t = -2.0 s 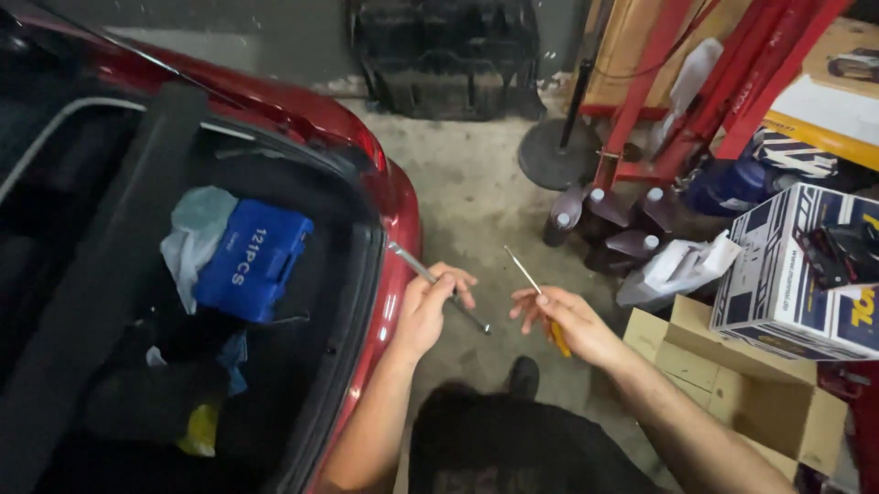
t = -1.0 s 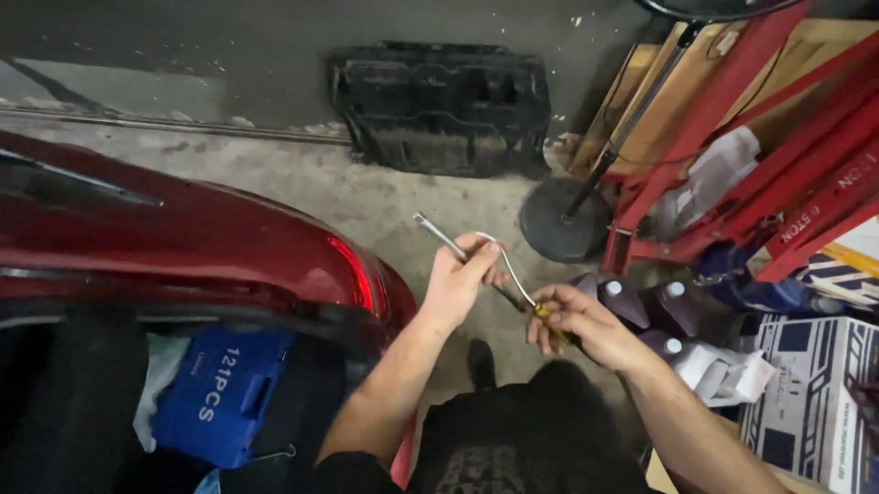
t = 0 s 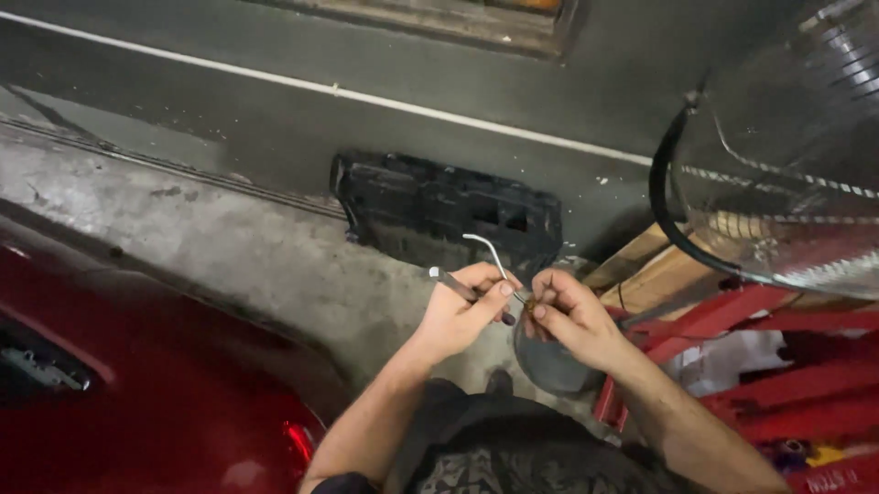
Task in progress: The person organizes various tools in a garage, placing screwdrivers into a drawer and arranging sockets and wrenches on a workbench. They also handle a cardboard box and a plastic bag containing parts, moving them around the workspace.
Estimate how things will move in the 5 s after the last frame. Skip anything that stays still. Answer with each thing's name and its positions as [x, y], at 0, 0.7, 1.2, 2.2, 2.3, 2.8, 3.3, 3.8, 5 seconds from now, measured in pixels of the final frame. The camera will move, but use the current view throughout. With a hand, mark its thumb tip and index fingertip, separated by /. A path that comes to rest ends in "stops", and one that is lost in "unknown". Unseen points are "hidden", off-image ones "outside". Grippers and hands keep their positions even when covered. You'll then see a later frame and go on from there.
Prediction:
chrome sliding T-handle bar: [471, 295] [478, 194] [542, 218] [536, 291] [543, 311] [548, 443] outside outside hidden
yellow-handled hook pick: [523, 301] [509, 229] [558, 257] [513, 344] [505, 370] outside outside outside hidden
left hand: [511, 286]/[518, 286] [481, 202]/[486, 182] [542, 232]/[545, 210] [530, 289]/[546, 287] [533, 307]/[557, 310] [552, 454]/[554, 479] outside outside unknown
right hand: [534, 309]/[529, 301] [500, 230]/[500, 232] [548, 252]/[542, 260] [498, 337]/[504, 334] [496, 362]/[503, 358] outside outside outside unknown

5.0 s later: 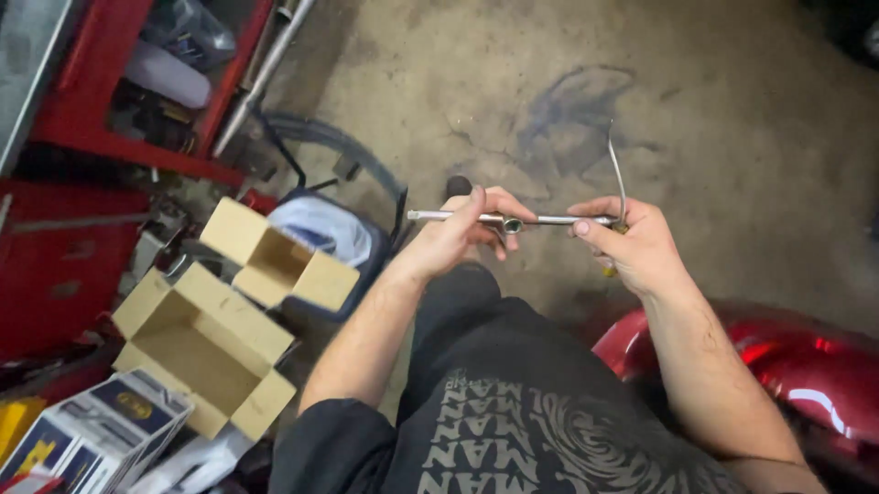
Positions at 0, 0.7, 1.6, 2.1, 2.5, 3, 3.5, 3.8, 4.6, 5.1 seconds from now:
chrome sliding T-handle bar: [508, 220] outside outside outside outside outside outside stops
yellow-handled hook pick: [622, 217] outside outside outside outside outside outside outside outside hidden
left hand: [485, 185]/[531, 217] outside outside outside outside outside outside outside unknown
right hand: [575, 229]/[576, 214] outside outside outside outside outside outside outside outside outside

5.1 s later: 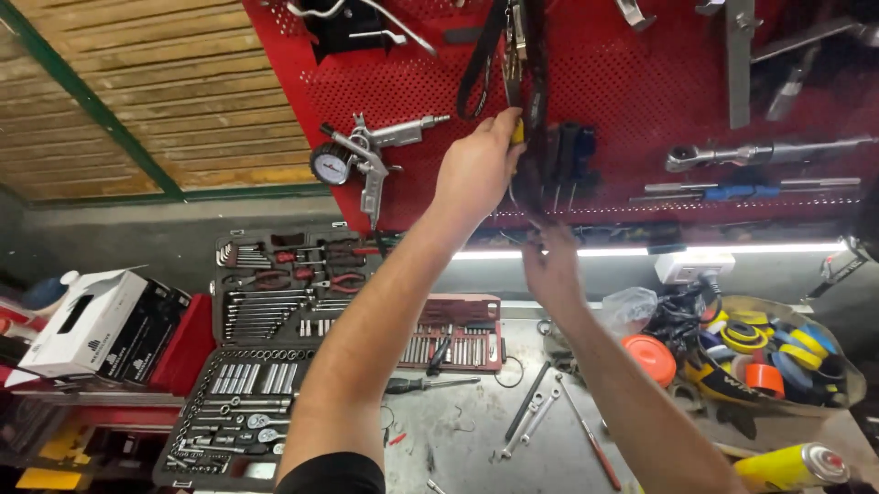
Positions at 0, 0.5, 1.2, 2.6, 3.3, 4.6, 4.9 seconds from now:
larger combination wrench: [522, 425] [522, 425] [522, 425] [523, 420] [497, 437] outside outside
smaller combination wrench: [541, 416] [541, 416] [541, 416] [543, 412] [512, 438] hidden hidden
short chrome extension bar: [435, 487] [435, 487] [435, 487] [435, 487] [435, 487] outside outside
left hand: [520, 146]/[516, 112] [523, 141]/[514, 121] [519, 156]/[516, 123] [518, 443]/[505, 443] [497, 450]/[491, 451] outside/[463, 493] [452, 493]/outside
right hand: [531, 242]/[525, 216] [569, 238]/[588, 219] [583, 247]/[598, 227] [558, 410]/[549, 397] [519, 440]/[522, 433] [531, 430]/[522, 441] [530, 429]/[523, 457]

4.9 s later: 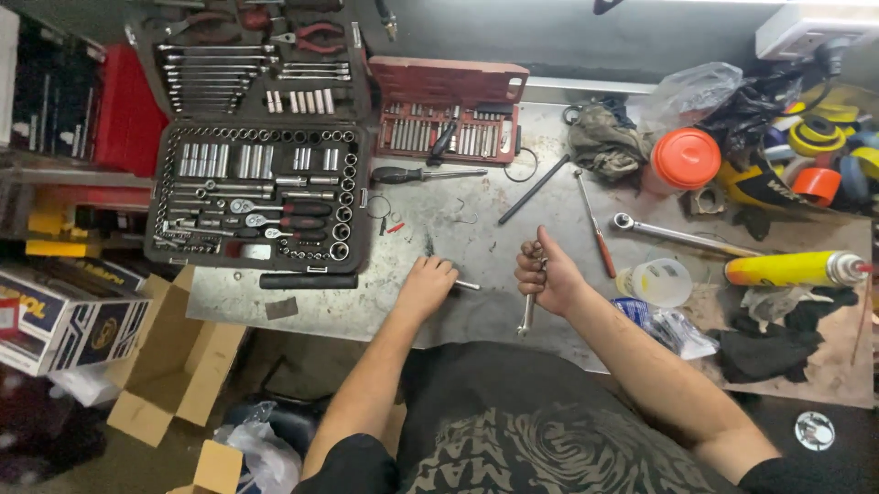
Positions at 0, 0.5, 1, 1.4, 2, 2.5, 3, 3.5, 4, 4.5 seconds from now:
larger combination wrench: [530, 298] [528, 350] [532, 455] outside outside outside outside outside outside outside
short chrome extension bar: [461, 284] [535, 309] [574, 441] outside outside outside outside outside hidden hidden
orange-handled long socket wrench: [596, 226] [596, 226] [596, 226] [580, 223] outside outside outside outside outside outside
left hand: [449, 277]/[450, 278] [530, 322]/[533, 310] [586, 300]/[591, 296] [580, 232]/[578, 232] outside outside outside outside outside outside
right hand: [541, 226]/[529, 251] [550, 293]/[544, 301] [604, 434]/[589, 437] outside outside outside outside outside outside outside

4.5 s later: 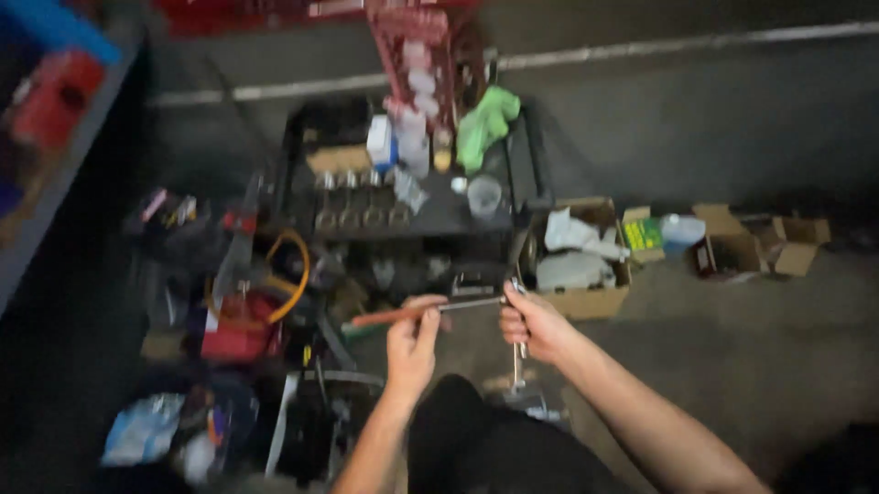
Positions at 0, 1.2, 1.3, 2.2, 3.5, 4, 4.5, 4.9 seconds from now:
larger combination wrench: [518, 350] [692, 193] [705, 190] [732, 157] [601, 131] [579, 124] hidden hidden
short chrome extension bar: hidden hidden hidden [726, 123] [584, 111] [559, 100] [507, 35] outside
orange-handled long socket wrench: [427, 310] outside outside hidden hidden hidden hidden hidden
left hand: [430, 308]/[443, 296] outside outside [739, 52]/[717, 58] [592, 129]/[586, 136] [574, 108]/[571, 130] [512, 52]/[508, 71] [466, 55]/[462, 63]
right hand: [503, 283]/[513, 304] [700, 136]/[703, 153] [709, 134]/[713, 151] [720, 104]/[723, 120] [588, 104]/[571, 108] [556, 91]/[542, 107] [508, 24]/[498, 40] outside

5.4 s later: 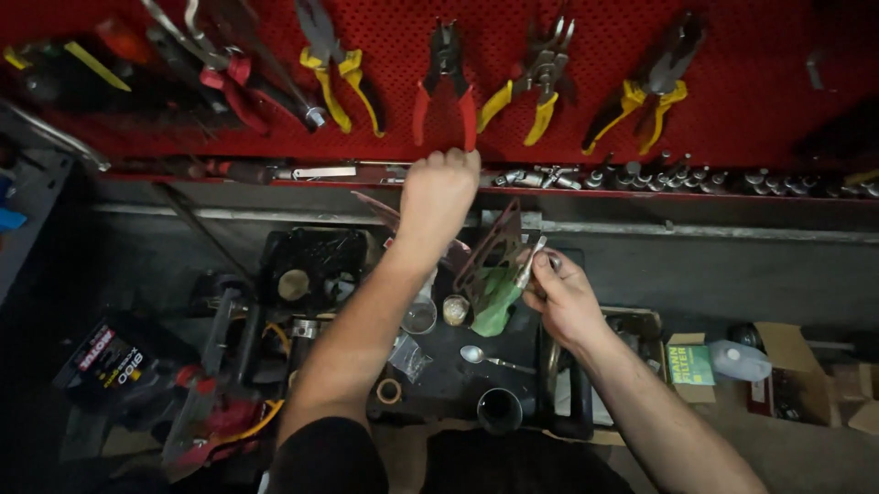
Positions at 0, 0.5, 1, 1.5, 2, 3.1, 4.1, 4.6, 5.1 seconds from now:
larger combination wrench: hidden hidden hidden [552, 284] [646, 389] outside outside hidden hidden
smaller combination wrench: hidden hidden hidden [564, 305] hidden outside outside outside outside
short chrome extension bar: [530, 262] [520, 262] [402, 179] [391, 174] hidden hidden hidden hidden hidden
left hand: [460, 170]/[462, 173] [504, 291]/[497, 264] [397, 198]/[384, 189] [380, 177]/[369, 176] [638, 420]/[633, 435] outside outside outside outside
right hand: [539, 253]/[523, 256] [526, 256]/[516, 267] [525, 265]/[502, 255] [575, 258]/[518, 270] [648, 341]/[646, 356] outside outside outside outside

